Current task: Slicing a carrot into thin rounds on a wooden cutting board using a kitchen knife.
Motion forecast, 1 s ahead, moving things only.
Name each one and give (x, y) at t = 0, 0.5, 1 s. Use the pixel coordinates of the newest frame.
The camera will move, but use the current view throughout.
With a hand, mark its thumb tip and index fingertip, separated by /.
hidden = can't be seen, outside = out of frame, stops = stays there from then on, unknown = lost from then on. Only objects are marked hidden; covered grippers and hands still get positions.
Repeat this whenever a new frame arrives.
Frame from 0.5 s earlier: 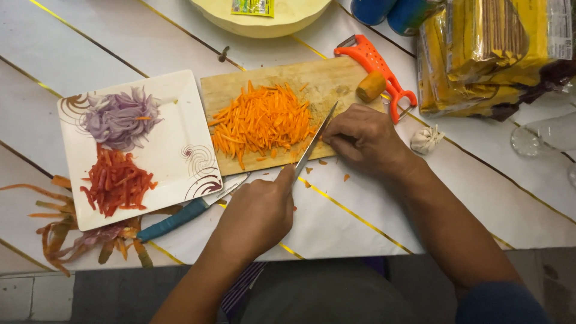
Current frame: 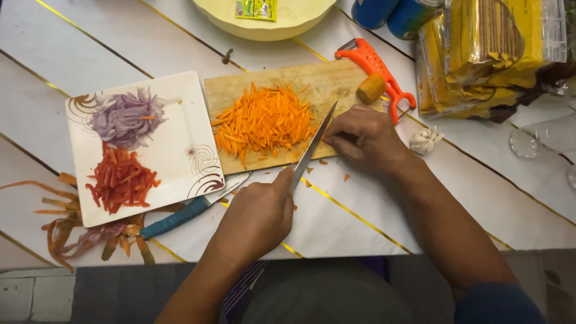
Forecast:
steel kitchen knife: (311, 146) (312, 149) (273, 139)
left hand: (284, 195)/(291, 178) (285, 197)/(291, 177) (257, 193)/(258, 159)
right hand: (328, 136)/(326, 138) (327, 137)/(325, 138) (312, 130)/(306, 123)

